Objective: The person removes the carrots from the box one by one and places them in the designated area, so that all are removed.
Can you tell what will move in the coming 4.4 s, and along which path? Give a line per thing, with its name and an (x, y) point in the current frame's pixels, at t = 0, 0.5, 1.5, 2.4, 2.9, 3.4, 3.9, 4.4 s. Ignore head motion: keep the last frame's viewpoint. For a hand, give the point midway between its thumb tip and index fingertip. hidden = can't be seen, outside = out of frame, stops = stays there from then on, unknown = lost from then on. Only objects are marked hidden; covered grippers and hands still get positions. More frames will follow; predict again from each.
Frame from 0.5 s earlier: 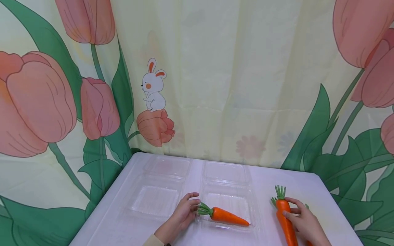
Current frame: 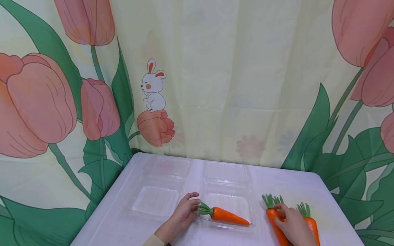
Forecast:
orange toy carrot with green leaves: (276, 223) (268, 226) (272, 224) stops
right hand: (278, 217) (270, 221) (265, 206) (235, 205) (224, 215) stops

